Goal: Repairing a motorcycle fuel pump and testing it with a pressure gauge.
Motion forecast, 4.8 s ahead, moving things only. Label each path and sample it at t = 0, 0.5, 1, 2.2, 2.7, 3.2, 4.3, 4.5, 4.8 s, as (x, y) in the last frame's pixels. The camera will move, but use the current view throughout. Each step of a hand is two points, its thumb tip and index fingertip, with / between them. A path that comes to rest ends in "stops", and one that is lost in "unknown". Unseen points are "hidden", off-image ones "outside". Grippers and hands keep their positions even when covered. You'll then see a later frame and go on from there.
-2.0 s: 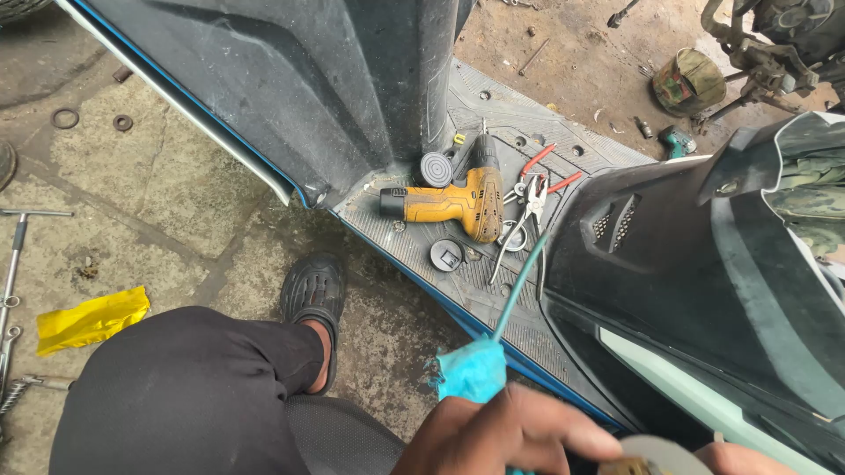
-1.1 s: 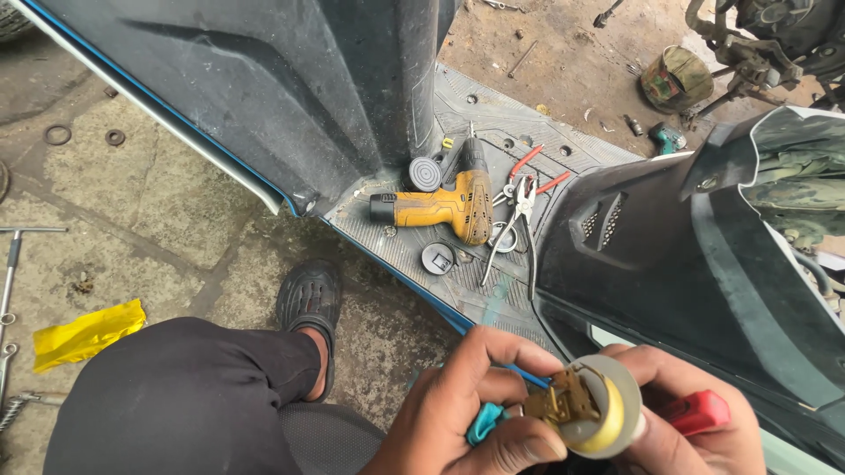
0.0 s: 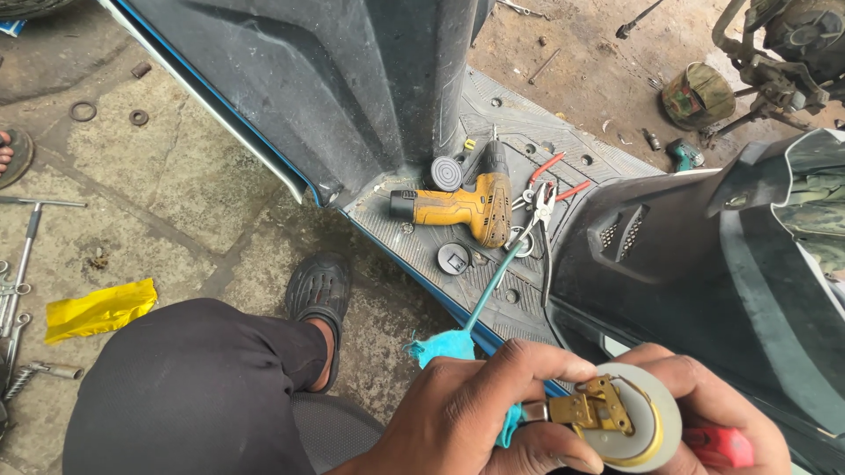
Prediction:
pressure gauge with teal cloth-wrapped hose: (626, 416) (628, 417) (625, 409) (562, 331) (560, 330) (545, 328) (557, 329) stops
red-handled screwdriver: (716, 446) (723, 461) (722, 459) (674, 397) (654, 390) (693, 404) (647, 395) (647, 386) (642, 371)
left hand: (592, 456)/(576, 365) (595, 463)/(579, 370) (595, 452)/(577, 362) (497, 318)/(557, 335) (498, 319)/(551, 342) (493, 313)/(569, 340) (502, 318)/(548, 338) (506, 319)/(545, 344) (513, 323)/(543, 342)
right hand: (638, 433)/(621, 399) (636, 432)/(630, 393) (627, 425)/(630, 391) (594, 367)/(620, 334) (593, 355)/(613, 332) (609, 356)/(640, 330) (585, 357)/(611, 332) (586, 353)/(610, 329) (586, 348)/(608, 333)

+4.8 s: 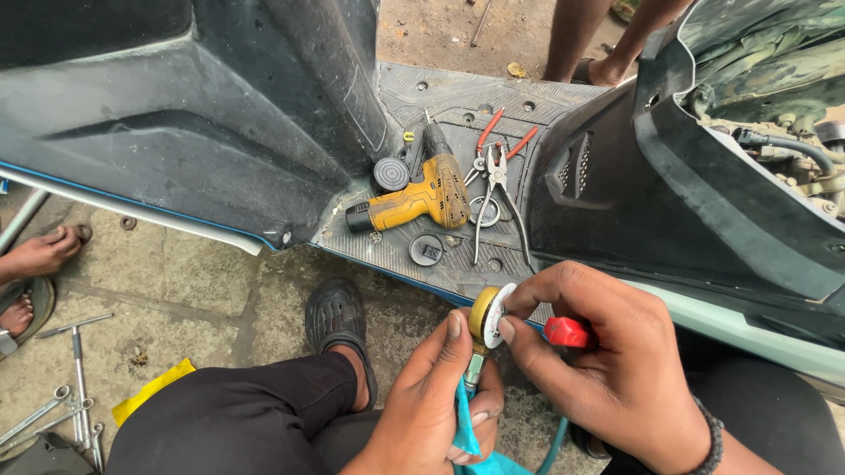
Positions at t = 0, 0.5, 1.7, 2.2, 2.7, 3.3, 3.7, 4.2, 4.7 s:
pressure gauge with teal cloth-wrapped hose: (492, 315) (494, 320) (492, 318) (493, 318) (494, 316) (497, 322) (500, 324) (486, 312) (468, 311)
red-handled screwdriver: (568, 332) (571, 327) (560, 342) (561, 342) (584, 358) (592, 357) (608, 375) (627, 354) (640, 290)
left hand: (456, 320)/(499, 325) (458, 321)/(500, 331) (459, 322)/(500, 333) (461, 321)/(499, 331) (448, 318)/(503, 333) (449, 321)/(506, 348) (452, 321)/(517, 337) (435, 317)/(493, 363) (445, 318)/(477, 364)
right hand: (512, 327)/(524, 306) (512, 327)/(522, 311) (516, 327)/(522, 307) (515, 328)/(521, 309) (516, 350)/(533, 315) (524, 344)/(536, 315) (536, 352)/(545, 311) (563, 336)/(575, 306) (580, 294)/(586, 280)

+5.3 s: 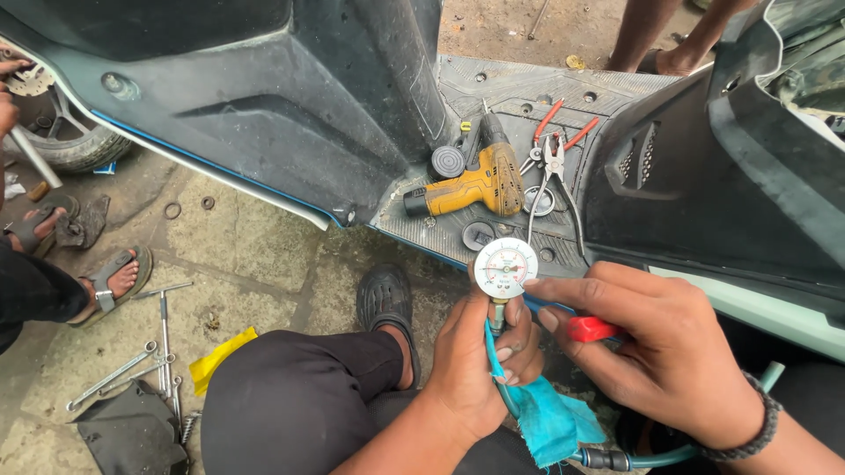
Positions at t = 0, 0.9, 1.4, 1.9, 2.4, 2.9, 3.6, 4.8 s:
pressure gauge with teal cloth-wrapped hose: (506, 268) (511, 270) (533, 291) (513, 260) (441, 179) (457, 175) (505, 201) (536, 234)
red-handled screwdriver: (591, 329) (598, 334) (619, 292) (633, 261) (540, 301) (512, 327) (667, 233) (688, 199)
left hand: (481, 275)/(510, 318) (482, 277)/(516, 324) (485, 282)/(534, 330) (475, 260)/(515, 304) (440, 195)/(453, 219) (419, 200)/(445, 187) (484, 230)/(488, 241) (492, 228)/(514, 251)
right hand: (560, 330)/(540, 289) (556, 328)/(547, 288) (549, 310)/(577, 270) (578, 269)/(588, 259) (498, 305)/(525, 296) (489, 342)/(506, 327) (675, 214)/(640, 217) (675, 203)/(710, 148)

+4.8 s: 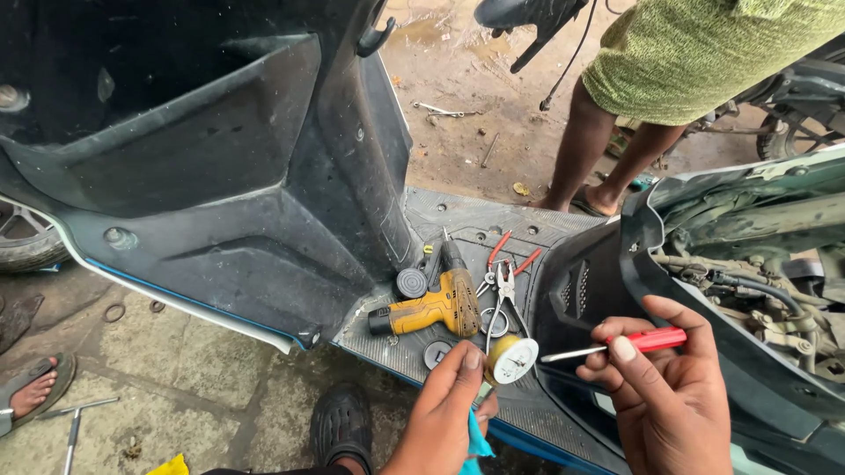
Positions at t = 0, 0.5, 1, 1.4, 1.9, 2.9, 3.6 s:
pressure gauge with teal cloth-wrapped hose: (511, 359) (507, 363) (525, 378) (527, 377) (528, 375) (554, 418) (531, 396)
red-handled screwdriver: (636, 343) (622, 406) (602, 416) (603, 414) (608, 415) outside (676, 398)
left hand: (472, 352)/(491, 373) (470, 359)/(493, 360) (491, 377)/(512, 401) (495, 376)/(517, 408) (496, 374)/(515, 407) (504, 395)/(522, 425) (541, 436)/(515, 391)
right hand: (627, 347)/(650, 301) (568, 395)/(604, 375) (541, 396)/(589, 387) (539, 395)/(592, 385) (546, 393)/(598, 384) (661, 449)/(707, 435) (650, 398)/(731, 344)

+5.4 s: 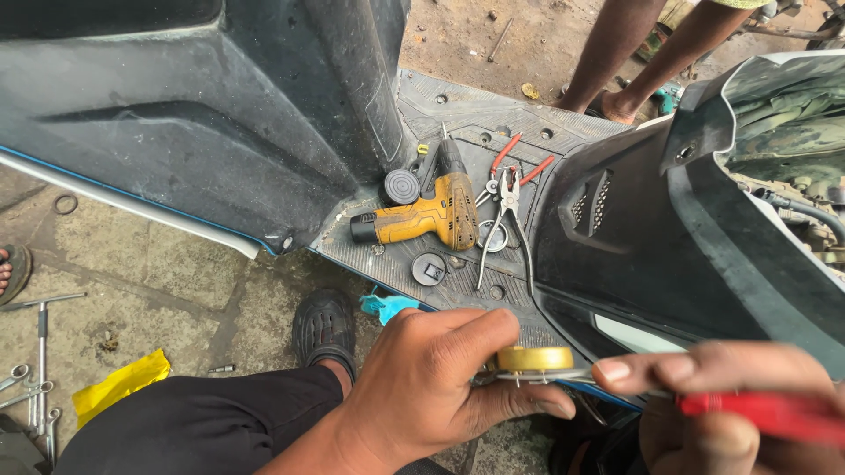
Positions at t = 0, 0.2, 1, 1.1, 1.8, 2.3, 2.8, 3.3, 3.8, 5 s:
pressure gauge with teal cloth-wrapped hose: (535, 363) (530, 358) (534, 382) (533, 382) (531, 385) (531, 388) (531, 393) (530, 393) (518, 365) (522, 310)
red-handled screwdriver: (746, 412) (745, 411) (738, 407) (736, 404) (732, 399) (731, 398) (728, 402) (729, 403) (747, 439) (602, 386)
left hand: (568, 414)/(489, 362) (566, 404)/(492, 362) (568, 424)/(476, 373) (565, 422)/(476, 374) (561, 416)/(479, 375) (564, 425)/(474, 378) (557, 422)/(473, 382) (555, 427)/(475, 386) (558, 423)/(494, 376) (458, 284)/(521, 352)

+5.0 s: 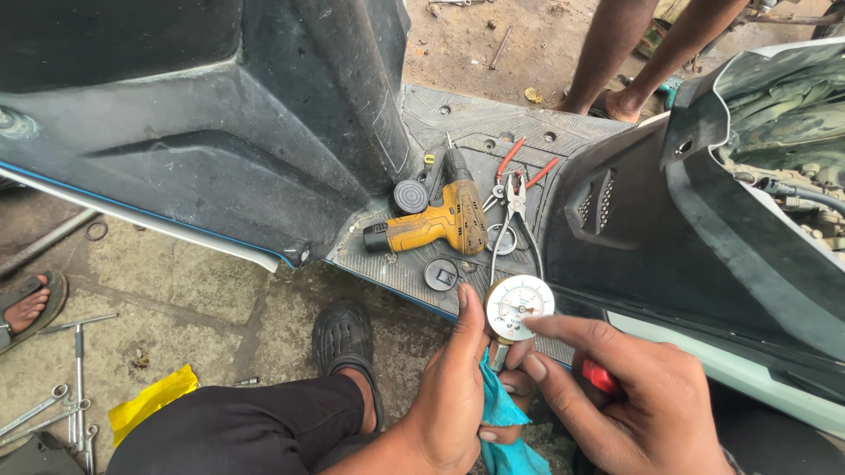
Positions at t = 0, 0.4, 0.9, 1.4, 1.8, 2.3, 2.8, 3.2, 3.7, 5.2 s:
pressure gauge with teal cloth-wrapped hose: (519, 307) (519, 308) (487, 292) (457, 261) (466, 253) (483, 255) (504, 271) (499, 270) (510, 281) (515, 284)
red-handled screwdriver: (598, 377) (602, 376) (678, 342) (682, 312) (585, 301) (593, 303) (593, 292) (586, 290) (601, 362) (598, 353)
left hand: (455, 286)/(520, 349) (452, 286)/(515, 358) (426, 276)/(490, 342) (417, 253)/(461, 310) (452, 252)/(462, 303) (475, 259)/(470, 305) (493, 266)/(487, 318) (493, 268)/(492, 317) (491, 279)/(502, 345) (495, 276)/(503, 345)
right hand: (539, 368)/(539, 321) (541, 368)/(543, 314) (601, 326)/(611, 300) (616, 300)/(611, 285) (547, 296)/(541, 275) (550, 287)/(546, 261) (534, 283)/(531, 257) (526, 282)/(523, 256) (554, 335)/(543, 311) (550, 331)/(537, 293)

